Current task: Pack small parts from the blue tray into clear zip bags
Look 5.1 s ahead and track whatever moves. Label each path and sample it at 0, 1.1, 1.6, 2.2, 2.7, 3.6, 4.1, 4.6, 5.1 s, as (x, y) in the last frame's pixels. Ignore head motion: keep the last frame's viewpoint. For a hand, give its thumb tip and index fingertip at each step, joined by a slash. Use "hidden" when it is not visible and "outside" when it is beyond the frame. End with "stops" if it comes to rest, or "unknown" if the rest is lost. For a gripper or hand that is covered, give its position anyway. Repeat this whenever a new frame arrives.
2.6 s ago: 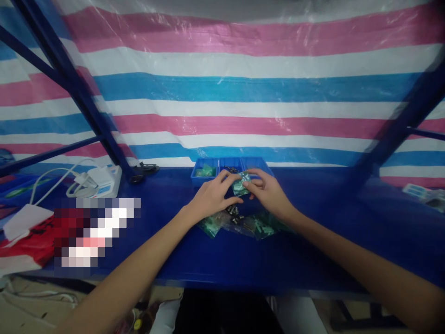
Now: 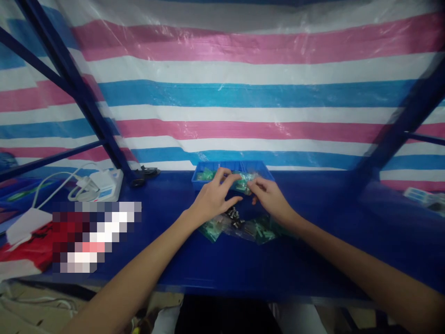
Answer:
green zip bag of parts: (243, 183) (212, 176) (209, 175) stops
small black component: hidden hidden hidden (233, 207) (238, 199) (238, 195) (239, 193) stops
left hand: (241, 198)/(241, 179) (213, 179)/(212, 179) (224, 183)/(225, 179) (230, 209)/(231, 209) (240, 207)/(236, 203) (242, 197)/(236, 195) (236, 191)/(241, 193) (239, 196)/(242, 197) (239, 193)/(235, 201)
right hand: (246, 182)/(251, 194) (241, 195)/(236, 193) (240, 210)/(239, 207) (237, 212)/(238, 212) (240, 197)/(239, 199) (239, 195)/(239, 199) (237, 197)/(239, 198) (239, 193)/(244, 195) (240, 194)/(239, 193)

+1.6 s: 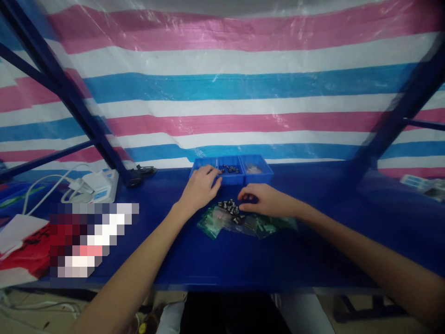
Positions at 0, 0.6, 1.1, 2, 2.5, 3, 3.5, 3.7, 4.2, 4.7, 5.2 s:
small black component: hidden (233, 203) (237, 195) (238, 191) (238, 188) (239, 187) (239, 187) (240, 188) (234, 173) hidden hidden
left hand: (222, 179)/(223, 175) (229, 205)/(230, 204) (240, 203)/(235, 199) (241, 192)/(235, 191) (235, 186)/(240, 188) (239, 191)/(241, 193) (238, 188)/(235, 197) (240, 191)/(238, 195) (226, 184)/(228, 183) stops
right hand: (240, 206)/(238, 203) (236, 208)/(238, 208) (240, 193)/(239, 195) (238, 190)/(239, 194) (237, 193)/(239, 194) (238, 188)/(244, 190) (239, 190)/(238, 188) (239, 189)/(239, 189) (237, 175)/(235, 176) (238, 196)/(232, 196) (238, 203)/(235, 203)

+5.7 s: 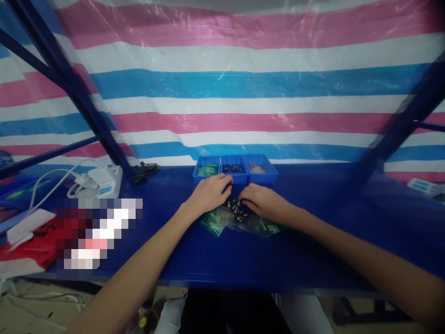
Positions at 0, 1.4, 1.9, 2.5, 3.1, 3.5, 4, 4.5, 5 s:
left hand: (230, 187)/(232, 186) (232, 189)/(232, 190) (232, 191)/(233, 190) (235, 191)/(235, 191) (241, 194)/(237, 192) (240, 191)/(236, 193) (239, 193)/(235, 196) (243, 195)/(237, 194) (240, 191)/(237, 196)
right hand: (243, 201)/(239, 205) (247, 195)/(239, 196) (245, 195)/(241, 197) (245, 190)/(241, 193) (245, 191)/(242, 191) (244, 194)/(241, 190) (242, 191)/(241, 188) (243, 189)/(243, 193) (244, 192)/(245, 195)

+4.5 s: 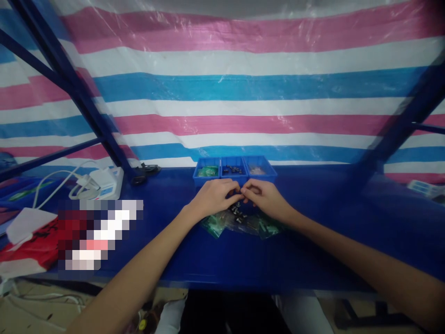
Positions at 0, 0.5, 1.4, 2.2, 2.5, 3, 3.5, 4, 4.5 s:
green zip bag of parts: hidden hidden (283, 220) (252, 192) (245, 192) (242, 185) (243, 185) (239, 180) (242, 181)
left hand: (242, 197)/(237, 195) (240, 192)/(236, 197) (233, 190)/(234, 190) (235, 190)/(238, 182) (235, 190)/(241, 186) (235, 187)/(236, 182) (232, 190)/(241, 179) (235, 184)/(236, 176) (236, 187)/(242, 180)
right hand: (242, 191)/(242, 195) (243, 194)/(244, 197) (287, 219)/(282, 206) (250, 183)/(253, 181) (246, 184)/(248, 182) (244, 190)/(245, 191) (246, 186)/(248, 193) (246, 185)/(245, 187) (249, 183)/(247, 178)

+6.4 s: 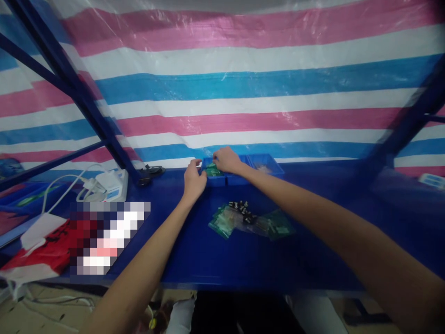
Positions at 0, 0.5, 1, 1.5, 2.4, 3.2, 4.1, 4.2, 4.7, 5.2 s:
left hand: (203, 173)/(203, 162) (202, 175)/(201, 163) (200, 172)/(203, 163) (232, 180)/(239, 177) (237, 188)/(243, 187) (241, 192)/(244, 189) (247, 191)/(245, 195) (247, 190)/(248, 190) (249, 190)/(250, 188) (247, 188)/(248, 193)
right hand: (213, 161)/(214, 162) (213, 169)/(212, 167) (215, 168)/(214, 168) (248, 205)/(242, 204) (252, 195)/(252, 197) (252, 193)/(250, 192) (249, 194)/(248, 195) (251, 192)/(250, 194) (252, 186)/(253, 197) (250, 192)/(252, 198)

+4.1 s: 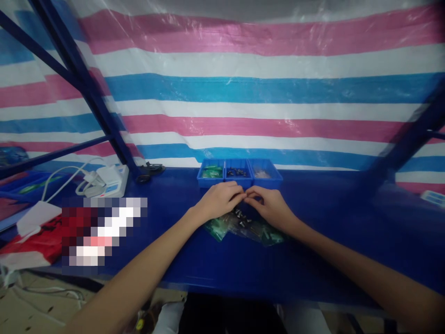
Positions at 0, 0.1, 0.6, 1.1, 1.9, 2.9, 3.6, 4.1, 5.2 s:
small black component: hidden hidden hidden hidden hidden hidden hidden (239, 209) (244, 194)
left hand: (244, 195)/(242, 199) (243, 194)/(245, 194) (245, 194)/(246, 192) (244, 192)/(244, 197) (244, 198)/(240, 198) (233, 192)/(232, 193) (232, 194)/(232, 195) (233, 195)/(233, 195) (243, 196)/(238, 199)
right hand: (246, 199)/(245, 199) (247, 197)/(247, 198) (249, 191)/(249, 202) (247, 196)/(248, 202) (248, 195)/(246, 196) (242, 208)/(235, 210) (244, 208)/(240, 211) (245, 210)/(239, 212) (248, 197)/(245, 199)

